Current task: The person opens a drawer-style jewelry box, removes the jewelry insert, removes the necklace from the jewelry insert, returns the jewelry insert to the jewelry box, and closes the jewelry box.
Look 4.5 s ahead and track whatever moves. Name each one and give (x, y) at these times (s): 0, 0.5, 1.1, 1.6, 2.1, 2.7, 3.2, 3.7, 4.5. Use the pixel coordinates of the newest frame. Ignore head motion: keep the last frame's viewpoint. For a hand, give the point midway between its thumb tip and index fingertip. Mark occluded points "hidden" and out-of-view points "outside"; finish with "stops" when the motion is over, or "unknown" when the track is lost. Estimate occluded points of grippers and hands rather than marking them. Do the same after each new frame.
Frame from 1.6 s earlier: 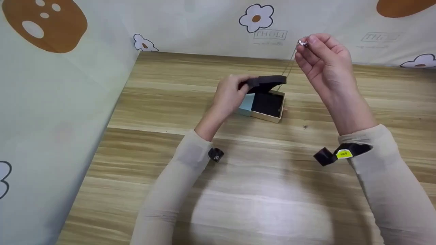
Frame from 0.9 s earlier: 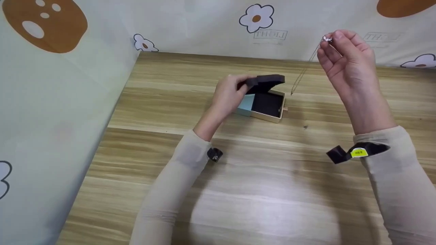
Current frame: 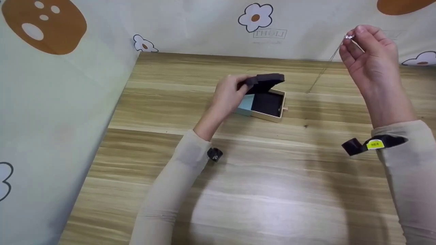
silver necklace: (333, 56) (338, 59) (334, 81) (332, 90) (327, 96) (324, 98) stops
right hand: (356, 32) (356, 42) (350, 65) (344, 78) (334, 92) (330, 100) (331, 101) (330, 97) (303, 91)

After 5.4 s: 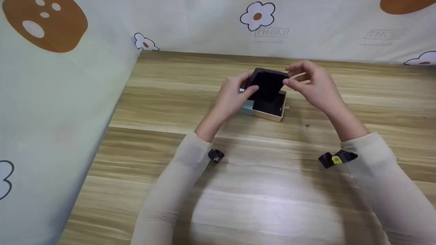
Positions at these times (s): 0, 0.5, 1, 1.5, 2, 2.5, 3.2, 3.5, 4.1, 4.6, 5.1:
black foam jewelry insert: (266, 84) (270, 86) (271, 83) (271, 78) (275, 76) (277, 76) (282, 80) (282, 81) (279, 88) (272, 94) (271, 98)
left hand: (256, 84) (259, 85) (259, 82) (257, 78) (254, 78) (250, 79) (249, 87) (248, 92) (243, 104) stops
right hand: (282, 78) (278, 80) (278, 80) (278, 82) (285, 80) (289, 80) (293, 83) (292, 85) (288, 90) (285, 94) (282, 100)

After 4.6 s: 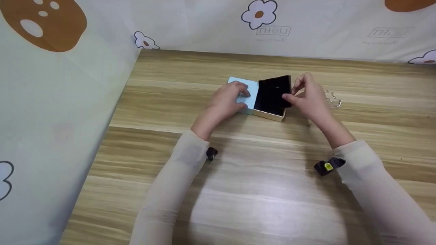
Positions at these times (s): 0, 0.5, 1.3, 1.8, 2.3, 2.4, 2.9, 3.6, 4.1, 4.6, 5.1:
black foam jewelry insert: (274, 93) (272, 97) (271, 97) (271, 97) (271, 97) (271, 97) (270, 98) (270, 98) (269, 101) (266, 102) (266, 99)
tan jewelry box drawer: (269, 111) (269, 111) (269, 111) (269, 111) (269, 111) (269, 111) (269, 111) (269, 111) (269, 111) (269, 111) (268, 102)
right hand: (287, 94) (283, 99) (278, 104) (266, 102) (266, 105) (266, 106) (265, 113) (265, 115) (264, 114) (255, 112) (273, 101)

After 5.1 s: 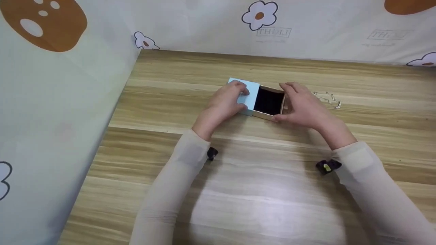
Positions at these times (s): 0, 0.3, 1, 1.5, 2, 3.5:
tan jewelry box drawer: (269, 104) (269, 104) (267, 103) (266, 104) (265, 103) (260, 101)
right hand: (273, 103) (275, 106) (272, 105) (268, 105) (267, 104) (261, 102)

